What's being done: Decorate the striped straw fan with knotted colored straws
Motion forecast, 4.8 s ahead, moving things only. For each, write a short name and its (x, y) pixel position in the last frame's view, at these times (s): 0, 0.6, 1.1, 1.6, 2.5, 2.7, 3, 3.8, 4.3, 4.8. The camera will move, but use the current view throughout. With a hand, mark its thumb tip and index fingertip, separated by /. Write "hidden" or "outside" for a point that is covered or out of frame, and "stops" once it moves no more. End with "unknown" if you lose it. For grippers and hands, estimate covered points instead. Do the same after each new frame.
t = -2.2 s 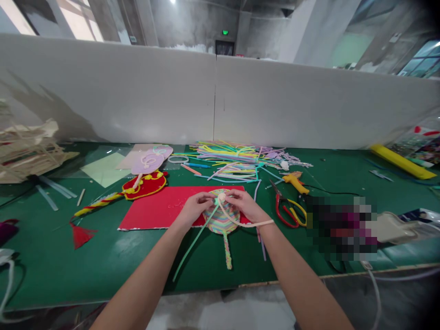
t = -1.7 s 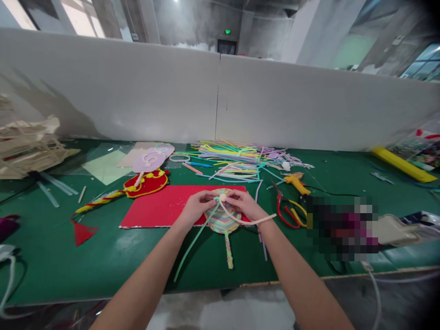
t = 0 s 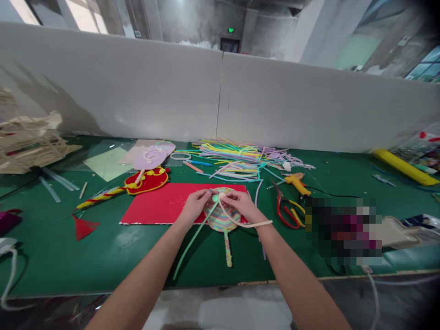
peach straw with knotted end: (243, 225) (241, 226) (244, 226) (243, 225) (243, 225) (239, 228) (207, 245) (213, 243) (216, 241) (215, 226)
left hand: (214, 192)/(216, 193) (219, 199)/(218, 195) (220, 200)/(219, 195) (219, 199)/(218, 197) (218, 194)/(220, 197) (219, 195)/(218, 201) (222, 204)/(217, 210) (219, 198)/(218, 203) (203, 187)/(206, 191) (215, 204)/(213, 202)
right hand: (223, 199)/(221, 199) (222, 198)/(221, 198) (223, 198)/(222, 198) (223, 199)/(221, 198) (226, 193)/(223, 194) (225, 196)/(223, 198) (226, 205)/(226, 206) (224, 186)/(221, 193) (227, 192)/(226, 194) (234, 188)/(232, 187)

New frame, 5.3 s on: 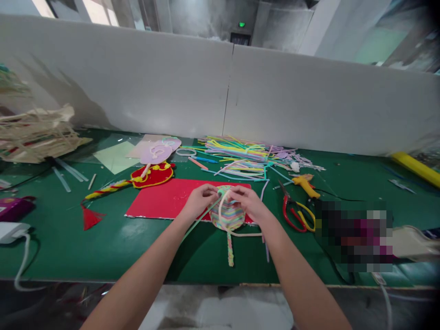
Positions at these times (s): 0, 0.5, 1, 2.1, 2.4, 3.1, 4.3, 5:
green straw with knotted end: (195, 225) (198, 221) (198, 221) (201, 217) (202, 215) (198, 230) (201, 231) (201, 231)
peach straw with knotted end: (228, 229) (226, 230) (229, 230) (226, 224) (225, 222) (256, 189) (238, 174) (240, 170)
left hand: (220, 196)/(218, 193) (221, 193)/(218, 191) (222, 194)/(220, 192) (219, 189)/(218, 191) (216, 188)/(213, 186) (216, 191)/(219, 187) (223, 198)/(223, 188) (224, 198)/(223, 185)
right hand: (232, 194)/(231, 194) (227, 196)/(226, 196) (229, 194)/(228, 193) (219, 205)/(222, 197) (218, 207)/(220, 199) (229, 197)/(226, 196) (228, 190)/(228, 194) (227, 193)/(226, 192)

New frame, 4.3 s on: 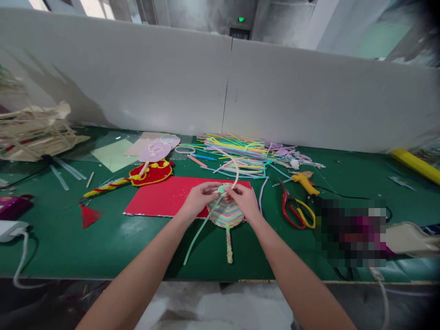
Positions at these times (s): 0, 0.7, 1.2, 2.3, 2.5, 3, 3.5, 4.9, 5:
peach straw with knotted end: (237, 171) (239, 168) (237, 169) (239, 167) (239, 166) (224, 173) stops
long lavender straw: (261, 206) (261, 206) (261, 206) (261, 206) (261, 206) (261, 206) (261, 206) (276, 200) (276, 201)
left hand: (222, 195)/(222, 186) (222, 195)/(222, 183) (221, 194)/(220, 191) (221, 191)/(218, 190) (220, 192)/(217, 190) (216, 194)/(217, 193) (212, 188)/(216, 186) (206, 186)/(209, 185) (206, 186)/(209, 185)

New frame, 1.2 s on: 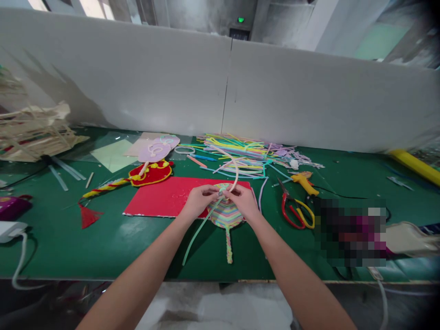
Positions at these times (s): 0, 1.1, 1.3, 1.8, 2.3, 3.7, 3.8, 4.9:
peach straw with knotted end: (237, 170) (239, 167) (239, 166) (223, 173) stops
long lavender straw: (260, 206) (260, 206) (260, 206) (260, 206) (260, 206) (276, 201) (276, 202) (281, 208)
left hand: (221, 194)/(220, 192) (220, 192)/(218, 190) (220, 192)/(217, 190) (216, 195)/(217, 193) (211, 189)/(215, 186) (206, 186)/(209, 185) stops

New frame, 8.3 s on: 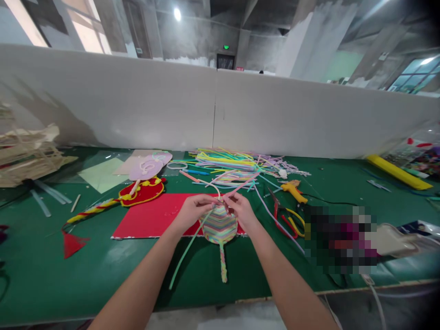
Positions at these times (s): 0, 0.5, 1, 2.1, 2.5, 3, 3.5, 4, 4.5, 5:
long pink straw: (242, 185) (246, 184) (242, 184) (258, 206) (241, 258) (253, 257) (254, 261) (250, 260) stops
right hand: (226, 198)/(224, 200) (223, 199)/(222, 202) (223, 200)/(222, 203) (223, 199)/(220, 199) (227, 199)/(222, 206) (220, 205)/(220, 210) (220, 203)/(221, 207) stops

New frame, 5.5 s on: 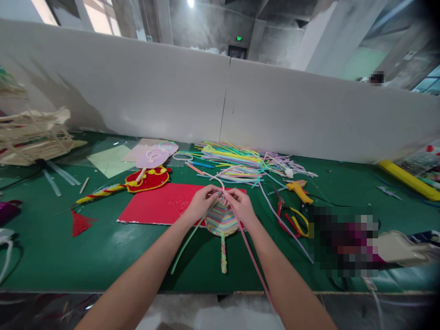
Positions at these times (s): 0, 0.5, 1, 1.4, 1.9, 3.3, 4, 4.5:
long pink straw: (249, 248) (248, 248) (248, 248) (256, 248) (249, 249) (264, 258) (249, 250) (253, 246)
left hand: (220, 194)/(222, 193) (220, 195)/(221, 194) (220, 194)/(221, 193) (220, 198)/(220, 201) (218, 195)/(218, 201) (222, 215)/(218, 221) (221, 193)/(219, 199) (219, 196)/(217, 203)
right hand: (226, 194)/(223, 197) (225, 197)/(223, 201) (224, 196)/(222, 201) (225, 200)/(225, 204) (225, 200)/(223, 203) (226, 212)/(227, 214) (225, 198)/(224, 202) (226, 201)/(225, 204)

